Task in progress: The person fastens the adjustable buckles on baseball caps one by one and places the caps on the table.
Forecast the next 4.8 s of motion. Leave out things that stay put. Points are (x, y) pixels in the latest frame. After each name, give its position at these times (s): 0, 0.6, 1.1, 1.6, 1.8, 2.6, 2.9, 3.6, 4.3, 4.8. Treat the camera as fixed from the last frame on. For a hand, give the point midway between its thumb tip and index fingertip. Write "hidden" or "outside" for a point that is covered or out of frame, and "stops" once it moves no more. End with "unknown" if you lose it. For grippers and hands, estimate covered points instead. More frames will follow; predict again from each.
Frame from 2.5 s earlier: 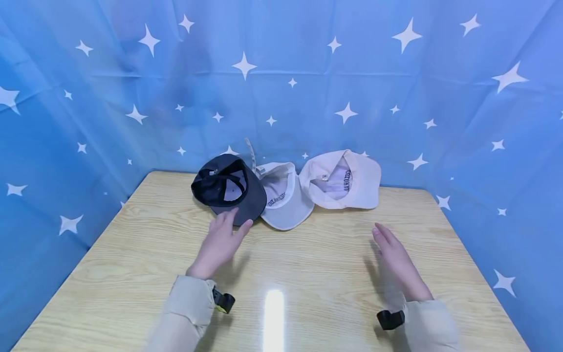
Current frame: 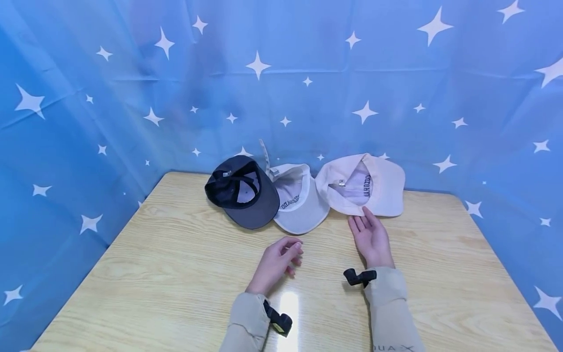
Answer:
white baseball cap: (360, 185) (365, 196) (367, 197) (367, 196) (366, 197) (379, 209) (373, 212) (355, 222) (323, 224) (318, 223)
left hand: (308, 245) (307, 244) (306, 245) (307, 245) (306, 245) (310, 247) (311, 248) (327, 250) (319, 260) (317, 262)
right hand: (374, 209) (380, 219) (382, 218) (378, 216) (378, 217) (385, 232) (376, 240) (354, 248) (328, 258) (348, 250)

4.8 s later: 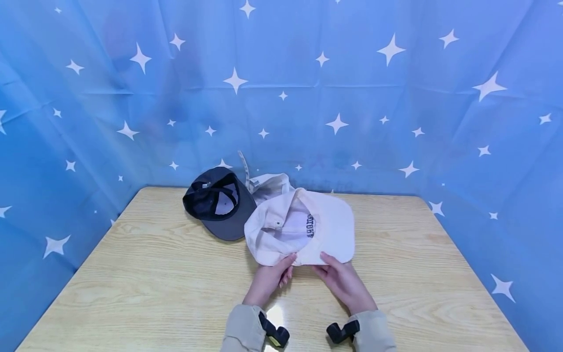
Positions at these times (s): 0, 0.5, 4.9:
white baseball cap: (299, 227) (302, 226) (327, 238)
left hand: (300, 266) (296, 263) (310, 236)
right hand: (328, 252) (354, 243) (344, 263)

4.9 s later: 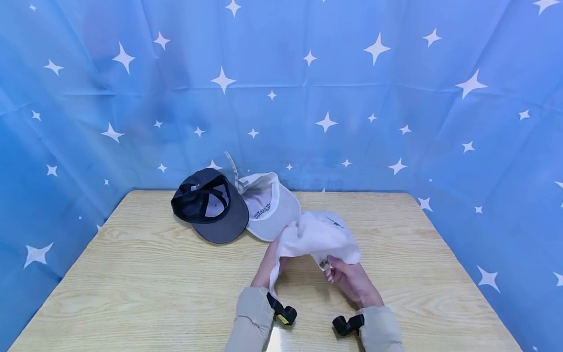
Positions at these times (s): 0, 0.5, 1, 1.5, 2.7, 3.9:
white baseball cap: (318, 237) (329, 238) (331, 235) (329, 227) (328, 207) (323, 207)
left hand: (302, 235) (302, 258) (300, 251) (295, 241) (320, 239) (315, 224)
right hand: (335, 260) (350, 253) (345, 252) (340, 247) (345, 228) (338, 229)

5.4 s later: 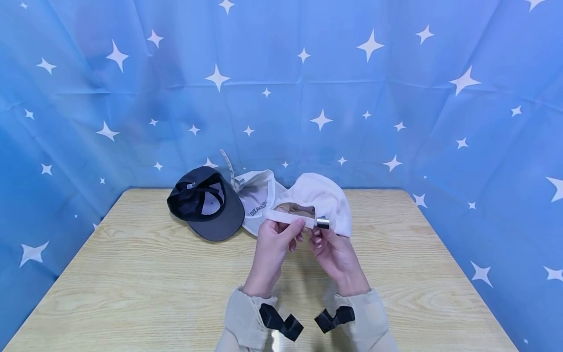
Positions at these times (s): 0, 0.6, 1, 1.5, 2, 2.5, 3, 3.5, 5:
white baseball cap: (313, 203) (313, 203) (312, 202) (312, 202) (312, 202) (313, 202) (315, 209) (316, 235) (317, 236)
left hand: (309, 221) (308, 222) (308, 221) (308, 219) (307, 220) (313, 218) (315, 231) (319, 257) (311, 259)
right hand: (329, 224) (329, 224) (327, 224) (327, 222) (327, 221) (327, 221) (330, 232) (329, 258) (323, 260)

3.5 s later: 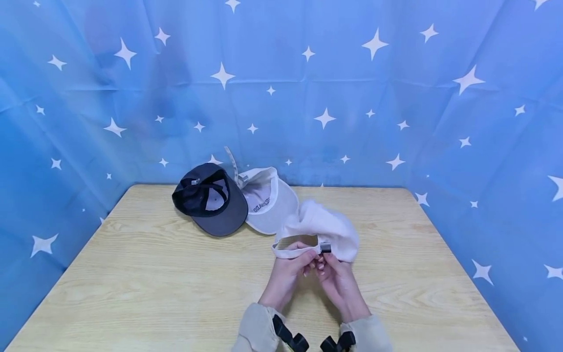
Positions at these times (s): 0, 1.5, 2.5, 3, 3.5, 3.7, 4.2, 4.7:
left hand: (322, 253) (313, 254) (314, 257) (310, 254) stops

